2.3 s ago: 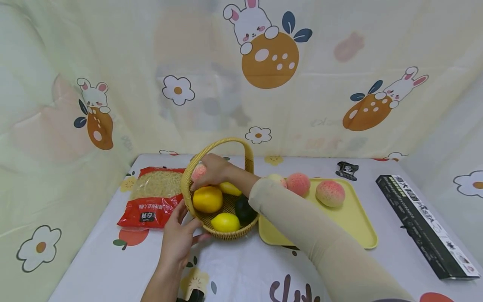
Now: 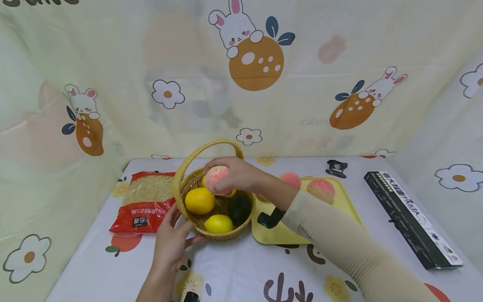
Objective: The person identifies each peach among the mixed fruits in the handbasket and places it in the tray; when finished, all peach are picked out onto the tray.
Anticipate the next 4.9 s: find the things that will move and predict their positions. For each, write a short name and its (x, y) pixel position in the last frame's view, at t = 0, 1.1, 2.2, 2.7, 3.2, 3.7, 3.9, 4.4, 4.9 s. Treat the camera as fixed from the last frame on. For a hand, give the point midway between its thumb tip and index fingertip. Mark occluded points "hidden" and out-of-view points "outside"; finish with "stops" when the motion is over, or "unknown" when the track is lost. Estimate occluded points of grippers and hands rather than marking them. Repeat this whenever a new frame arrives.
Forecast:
pink speckled peach: (218, 180) (328, 207) (283, 214) (274, 216) stops
right hand: (218, 182) (323, 205) (282, 216) (274, 218) (273, 217) (278, 213) (281, 211) (298, 207) (325, 206)

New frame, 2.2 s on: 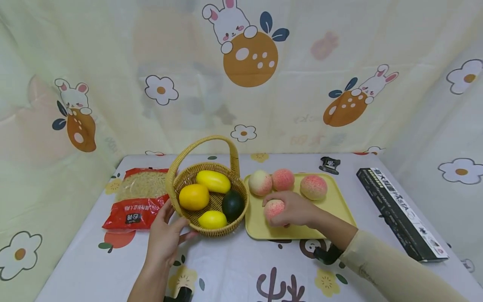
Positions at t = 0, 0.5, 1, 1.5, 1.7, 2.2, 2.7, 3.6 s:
right hand: (275, 213) (268, 216) (266, 214) (272, 211) (274, 209) (292, 204) (318, 204) (350, 214)

